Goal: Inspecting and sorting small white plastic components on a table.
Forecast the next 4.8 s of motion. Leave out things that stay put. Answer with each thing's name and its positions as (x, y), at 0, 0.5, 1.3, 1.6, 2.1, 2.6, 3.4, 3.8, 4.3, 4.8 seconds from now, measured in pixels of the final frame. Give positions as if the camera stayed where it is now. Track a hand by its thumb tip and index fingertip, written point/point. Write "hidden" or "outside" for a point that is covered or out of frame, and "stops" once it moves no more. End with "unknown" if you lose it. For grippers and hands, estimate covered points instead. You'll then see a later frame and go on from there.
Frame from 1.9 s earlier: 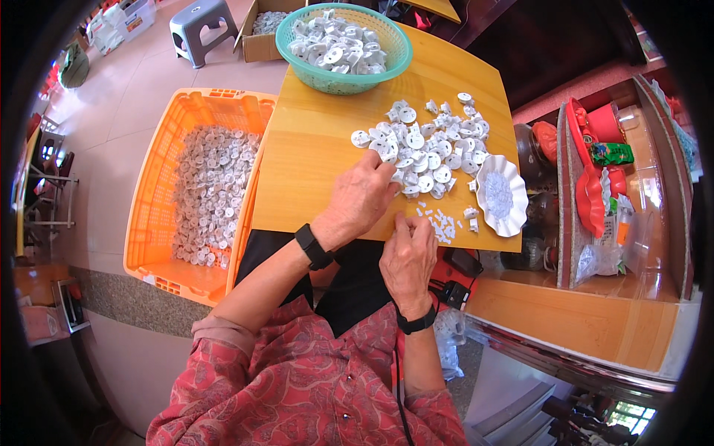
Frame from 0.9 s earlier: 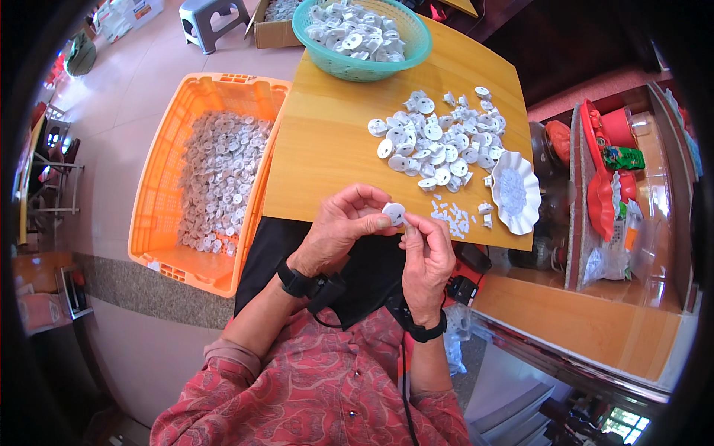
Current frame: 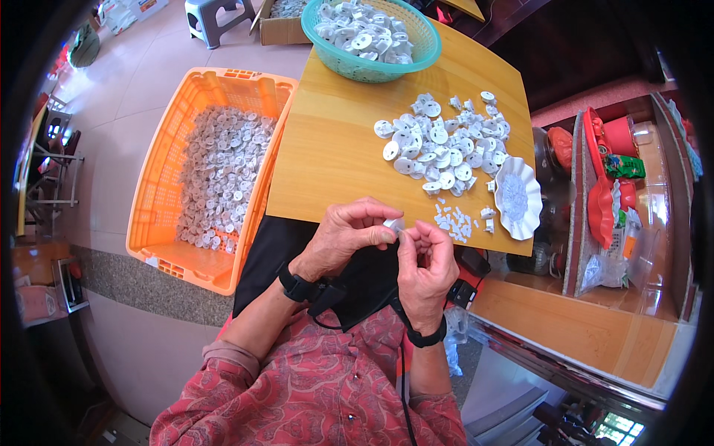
white round plastic component: (403, 165) (403, 165) (403, 165) (403, 165) (403, 165) (403, 165) (390, 179) (390, 205) (389, 216) (389, 218)
tiny white plastic pin: hidden hidden hidden hidden hidden hidden (412, 212) (407, 231) (416, 227) (413, 216)
left hand: (390, 234)/(398, 215) (388, 241)/(397, 221) (390, 239)/(396, 220) (386, 237)/(394, 219) (391, 148)/(394, 143) (395, 101)/(388, 96) (394, 181)/(386, 176) (381, 202)/(378, 201) (378, 217)/(386, 201) (388, 219)/(394, 204)
right hand: (403, 236)/(418, 225) (400, 235)/(409, 225) (398, 234)/(409, 231) (401, 229)/(412, 227) (411, 235)/(421, 235) (432, 226)/(435, 221) (419, 240)/(425, 211) (411, 240)/(415, 230) (422, 226)/(419, 227) (414, 217)/(414, 212)

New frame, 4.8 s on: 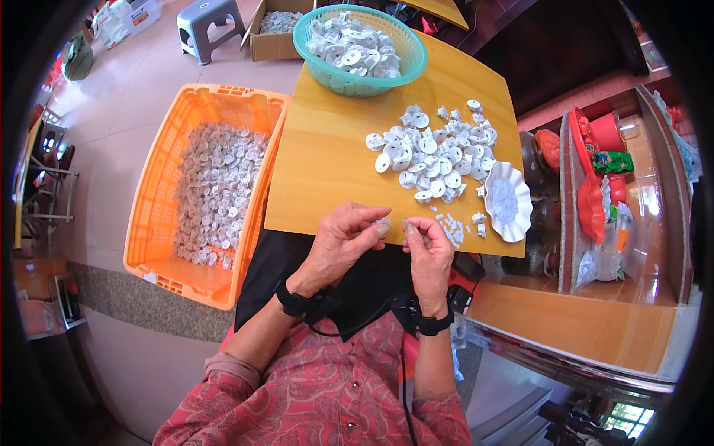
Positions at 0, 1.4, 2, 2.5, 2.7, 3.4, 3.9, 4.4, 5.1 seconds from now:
white round plastic component: (383, 163) (383, 163) (383, 163) (383, 163) (383, 163) (383, 163) (383, 163) (383, 163) (373, 210)
left hand: (382, 229)/(387, 214) (375, 227)/(387, 210) (381, 240)/(387, 220) (376, 237)/(382, 217) (376, 237)/(382, 215) (374, 233)/(379, 214) (389, 58)/(389, 63) (388, 174)/(389, 154) (387, 216)/(385, 200)
right hand: (407, 226)/(407, 220) (397, 239)/(417, 211) (395, 238)/(410, 211) (393, 240)/(404, 219) (393, 240)/(404, 219) (399, 236)/(410, 223) (402, 238)/(407, 232) (374, 242)/(391, 214) (394, 242)/(396, 240)

